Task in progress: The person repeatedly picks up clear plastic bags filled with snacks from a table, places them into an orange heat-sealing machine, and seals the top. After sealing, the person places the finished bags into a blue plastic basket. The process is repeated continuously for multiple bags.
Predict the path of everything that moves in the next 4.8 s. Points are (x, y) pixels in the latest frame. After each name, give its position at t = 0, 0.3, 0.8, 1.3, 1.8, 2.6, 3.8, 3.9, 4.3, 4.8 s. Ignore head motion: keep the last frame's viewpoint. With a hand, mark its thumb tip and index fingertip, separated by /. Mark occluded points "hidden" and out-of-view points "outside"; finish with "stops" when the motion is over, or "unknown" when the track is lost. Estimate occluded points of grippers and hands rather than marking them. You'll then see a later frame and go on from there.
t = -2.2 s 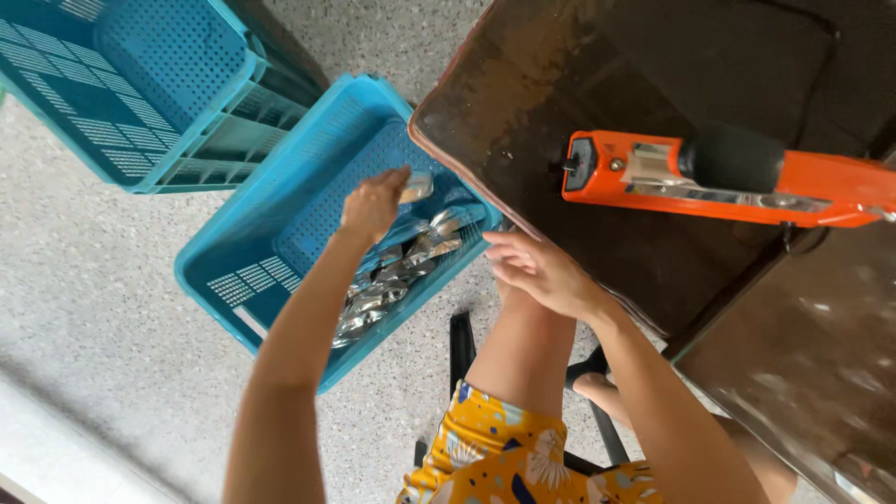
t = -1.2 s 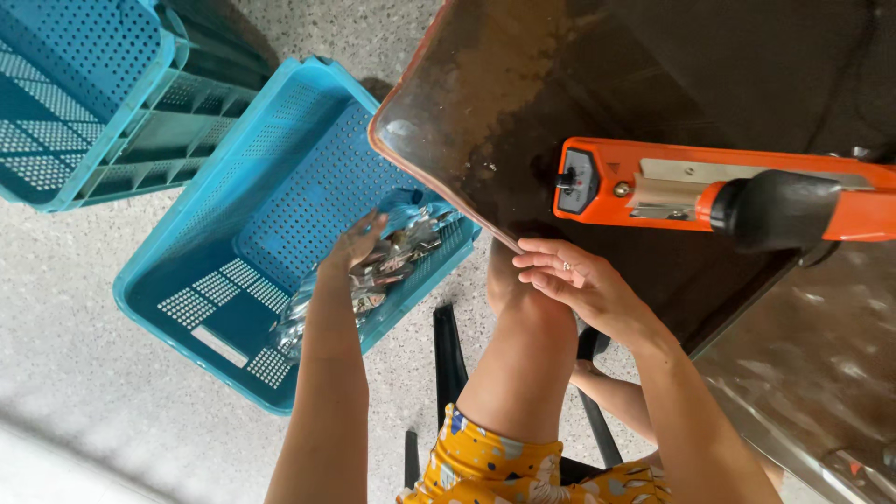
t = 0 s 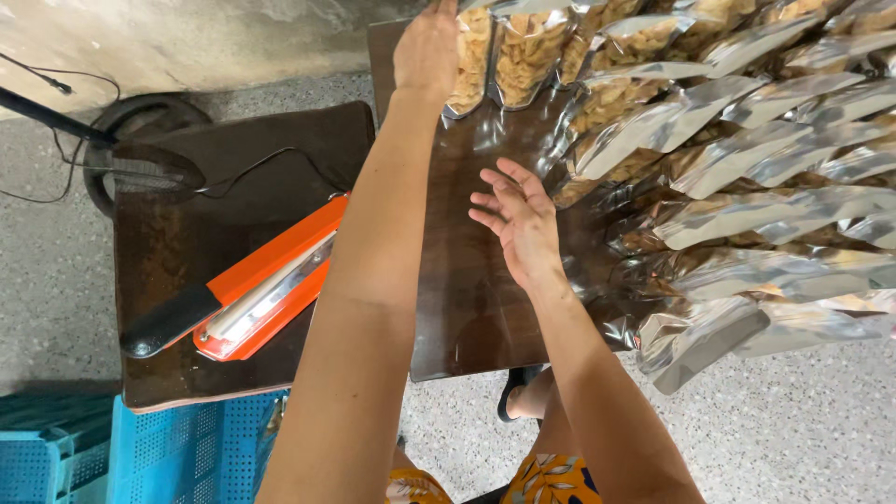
clear snack bag: (469, 59) (435, 120) (410, 330) (354, 316) (338, 307) (347, 306) (345, 308) (345, 308) (344, 307) (342, 314)
orange heat sealer with black handle: (269, 283) (269, 283) (269, 283) (316, 247) (316, 244) (326, 237) (331, 237) (330, 237) (332, 235) (319, 234)
left hand: (446, 26)/outside (397, 76)/(393, 79) (327, 234)/(330, 246) (244, 214)/(234, 228) (245, 225)/(240, 235) (251, 224)/(256, 229) (255, 229)/(264, 230) (254, 228)/(264, 230) (255, 228)/(265, 229) (243, 208)/(249, 213)
right hand: (503, 184)/(501, 162) (508, 204)/(518, 177) (423, 326)/(411, 281) (359, 292)/(345, 308) (338, 272)/(325, 293) (350, 277)/(338, 290) (345, 278)/(333, 284) (345, 277)/(333, 285) (344, 275)/(332, 286) (347, 285)/(333, 296)

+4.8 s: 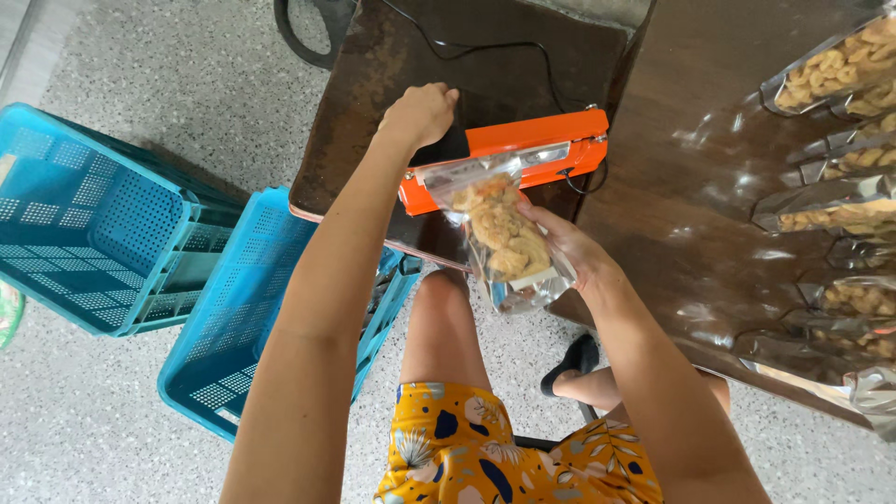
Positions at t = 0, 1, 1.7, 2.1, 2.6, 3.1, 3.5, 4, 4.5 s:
clear snack bag: (501, 232) (280, 263) (353, 288) hidden hidden hidden hidden hidden hidden
clear snack bag: (832, 70) (832, 70) (832, 70) (832, 70) (832, 70) (826, 74) (673, 228) (539, 270) (492, 230)
orange heat sealer with black handle: (501, 150) (475, 165) (475, 165) (475, 165) (475, 165) (475, 165) (475, 165) (475, 165) (494, 146)
left hand: (453, 92)/(446, 99) (251, 267)/(252, 260) (358, 268)/(358, 259) (317, 252)/(303, 239) (755, 19)/outside (836, 32)/(847, 21) (701, 125)/(676, 125) (495, 111)/(491, 109) (448, 100)/(427, 96)
right hand: (526, 208)/(496, 212) (377, 274)/(376, 246) (422, 254)/(426, 243) (470, 243)/(465, 231) (616, 229)/(606, 214) (671, 246)/(669, 225) (714, 264)/(697, 242) (574, 273)/(552, 241) (510, 212)/(479, 224)

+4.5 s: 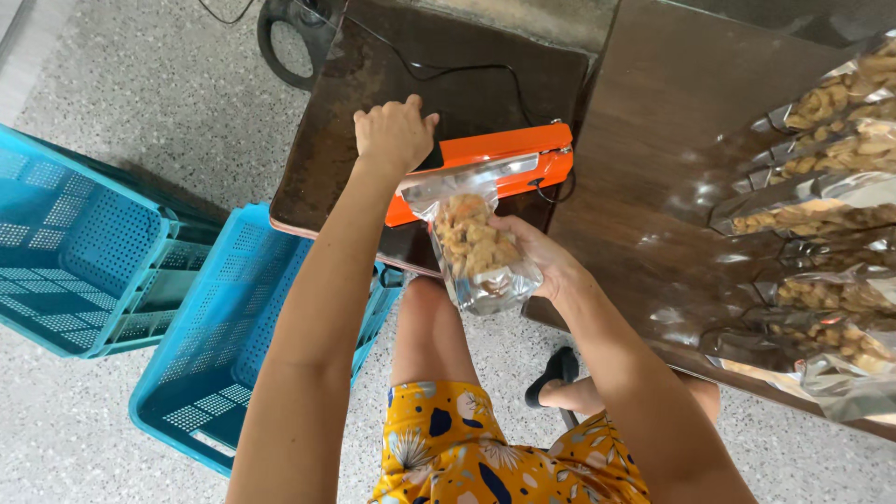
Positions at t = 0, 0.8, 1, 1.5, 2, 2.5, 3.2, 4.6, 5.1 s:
clear snack bag: (476, 238) (476, 226) (475, 228) (476, 227) (476, 226) (476, 225) (478, 223) (234, 362) (276, 396)
orange heat sealer with black handle: (476, 160) (483, 162) (484, 161) (483, 160) (484, 161) (484, 159) (485, 158) (496, 171) (496, 171)
left hand: (432, 118)/(413, 114) (431, 124)/(415, 123) (429, 124)/(415, 125) (426, 124)/(423, 124) (425, 123)/(425, 126) (426, 121)/(426, 125) (429, 120)/(427, 120) (210, 375)/(209, 365) (272, 389)/(265, 383)
right hand: (492, 221)/(464, 233) (492, 201)/(464, 212) (492, 204)/(467, 214) (491, 204)/(465, 213) (492, 205)/(467, 213) (493, 204)/(469, 211) (494, 203)/(473, 211) (313, 332)/(310, 304) (321, 323)/(320, 298)

